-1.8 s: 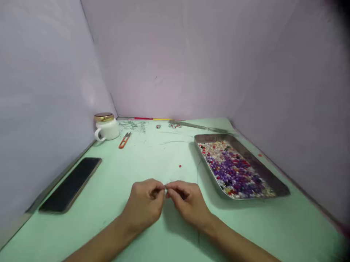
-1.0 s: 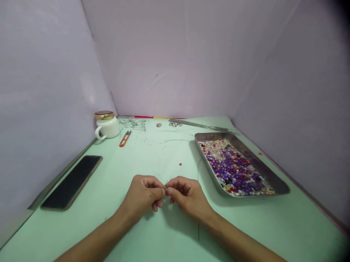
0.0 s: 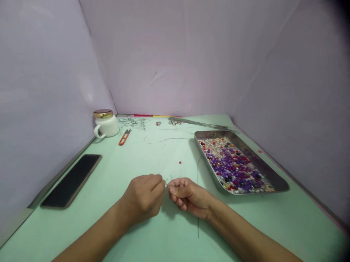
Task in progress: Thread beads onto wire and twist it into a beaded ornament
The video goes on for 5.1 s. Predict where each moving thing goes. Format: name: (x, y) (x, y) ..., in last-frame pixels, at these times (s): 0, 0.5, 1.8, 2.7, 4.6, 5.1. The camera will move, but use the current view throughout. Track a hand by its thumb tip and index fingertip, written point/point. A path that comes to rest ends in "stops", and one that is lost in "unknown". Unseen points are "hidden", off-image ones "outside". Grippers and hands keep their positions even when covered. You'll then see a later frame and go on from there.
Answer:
beaded wire ornament: (167, 186) (164, 190) (167, 185) (166, 186) (161, 192) (161, 192)
left hand: (159, 188)/(164, 193) (168, 184)/(167, 189) (168, 187)/(166, 190) (165, 189)/(165, 192) (152, 167)/(152, 173) (151, 163)/(151, 170)
right hand: (168, 193)/(172, 194) (164, 190)/(168, 191) (168, 185)/(169, 187) (169, 189)/(166, 185) (177, 117)/(177, 120) (170, 122)/(170, 125)

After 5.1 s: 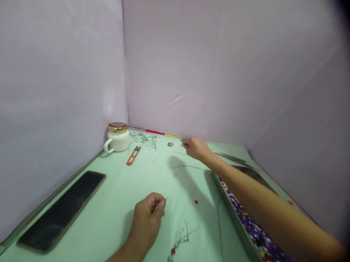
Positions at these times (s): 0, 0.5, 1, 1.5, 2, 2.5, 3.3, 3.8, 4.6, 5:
beaded wire ornament: (174, 249) (182, 245) (181, 250) (180, 256) (180, 256) (180, 256) (180, 246) (189, 254) (191, 243) (190, 242)
left hand: (165, 200)/(164, 208) (184, 232)/(182, 243) (183, 235)/(183, 246) (172, 216)/(171, 225) (184, 228)/(186, 234) (169, 223)/(173, 229) (188, 229)/(181, 238) (191, 244)/outside (190, 239)/(190, 256) (190, 239)/(189, 258)
right hand: (187, 147)/(186, 150) (187, 228)/(188, 238) (191, 237)/(195, 243) (221, 212)/(223, 219) (197, 244)/(193, 248) (203, 224)/(200, 231) (196, 237)/(184, 238) (193, 239)/(184, 241) (196, 236)/(192, 233) (195, 238)/(190, 233)

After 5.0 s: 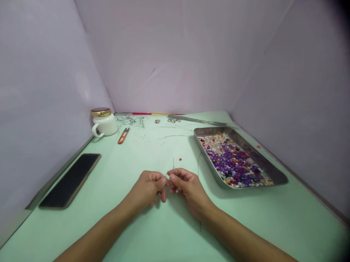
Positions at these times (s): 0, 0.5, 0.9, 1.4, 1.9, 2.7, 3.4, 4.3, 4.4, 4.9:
beaded wire ornament: (170, 181) (170, 182) (169, 183) (170, 180) (173, 174) (177, 170) (178, 170) (174, 173) stops
orange thread snips: (124, 135) (124, 135) (124, 135) (124, 135) (124, 134) (155, 156) (154, 173) (155, 176) (154, 174) (155, 177)
left hand: (169, 178)/(170, 190) (169, 181)/(170, 194) (169, 181)/(170, 194) (168, 180)/(166, 190) (127, 143)/(128, 140) (155, 160)/(155, 169) (158, 180)/(165, 177) (157, 185)/(164, 175) (155, 181)/(161, 170) (157, 185)/(162, 172)
right hand: (170, 175)/(169, 175) (168, 177)/(169, 179) (168, 178)/(169, 183) (171, 174)/(172, 180) (169, 175)/(168, 172) (174, 169)/(176, 172) (176, 168)/(177, 171) (171, 174)/(173, 177) stops

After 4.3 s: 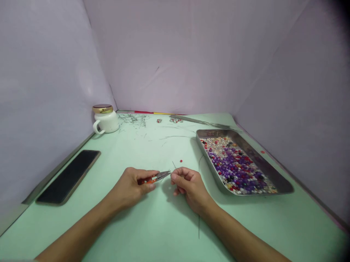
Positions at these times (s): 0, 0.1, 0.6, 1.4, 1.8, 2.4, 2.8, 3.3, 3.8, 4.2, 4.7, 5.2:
beaded wire ornament: (174, 175) (174, 175) (174, 175) (173, 175) (187, 165) (185, 168) (181, 171) (173, 178) (170, 179) (170, 180) (173, 180) (171, 178)
orange thread snips: (154, 178) (153, 175) (155, 179) (152, 178) (133, 160) (130, 163) stops
left hand: (156, 186)/(163, 176) (154, 182)/(161, 171) (156, 186)/(162, 173) (153, 183)/(161, 178) (136, 164)/(136, 160) (167, 191)/(170, 190) (134, 140)/(138, 141) (174, 180)/(172, 181) (169, 181)/(166, 184) (171, 182)/(169, 186) (172, 184)/(168, 188) (167, 179)/(165, 181)
right hand: (171, 176)/(173, 179) (172, 175)/(174, 178) (172, 174)/(173, 177) (170, 175)/(172, 179) (184, 162)/(185, 165) (183, 163)/(183, 166) (178, 168)/(178, 172) (172, 175)/(173, 178) (171, 175)/(167, 173) (169, 176)/(168, 177) (171, 178)/(171, 184) (168, 179)/(170, 184)

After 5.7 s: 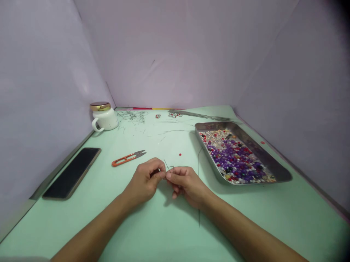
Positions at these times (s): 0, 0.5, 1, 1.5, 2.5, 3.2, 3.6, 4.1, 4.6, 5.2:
beaded wire ornament: (167, 173) (169, 173) (170, 175) (167, 172) (164, 179) (168, 174) (168, 174) (167, 173) (174, 175) (173, 178)
left hand: (163, 172)/(164, 179) (159, 175)/(168, 176) (158, 183)/(169, 186) (163, 173)/(164, 174) (161, 182)/(160, 185) (167, 173)/(163, 177) (168, 174)/(165, 177) (168, 168)/(168, 174) (175, 177)/(173, 181) (168, 182)/(168, 185)
right hand: (165, 175)/(169, 182) (172, 178)/(172, 181) (170, 184)/(174, 186) (170, 173)/(172, 177) (168, 183)/(169, 191) (168, 175)/(170, 180) (167, 174)/(171, 181) (166, 171)/(167, 178) (171, 166)/(170, 168) (170, 167)/(169, 169)

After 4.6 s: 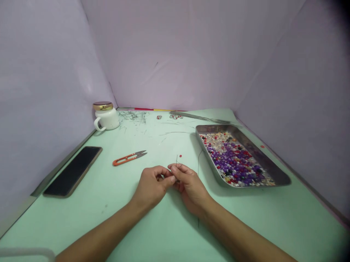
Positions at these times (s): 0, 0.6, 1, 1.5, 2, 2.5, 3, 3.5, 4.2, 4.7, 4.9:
beaded wire ornament: (174, 175) (173, 179) (170, 172) (169, 173) (167, 172) (168, 173) stops
left hand: (175, 178)/(173, 181) (169, 182)/(169, 186) (161, 179)/(162, 182) (157, 180)/(156, 182) (156, 175)/(155, 181) (158, 180)/(156, 186) (158, 183)/(159, 187) (160, 181)/(165, 174) (161, 178)/(168, 180) (162, 176)/(168, 179) (162, 178)/(174, 178)
right hand: (172, 167)/(171, 169) (171, 168)/(169, 170) (169, 168)/(168, 171) (170, 168)/(169, 175) (167, 173)/(165, 175) (169, 172)/(167, 175) (169, 174)/(166, 177) (171, 174)/(169, 179) (167, 176)/(168, 182) (168, 178)/(167, 181) (169, 176)/(173, 183)

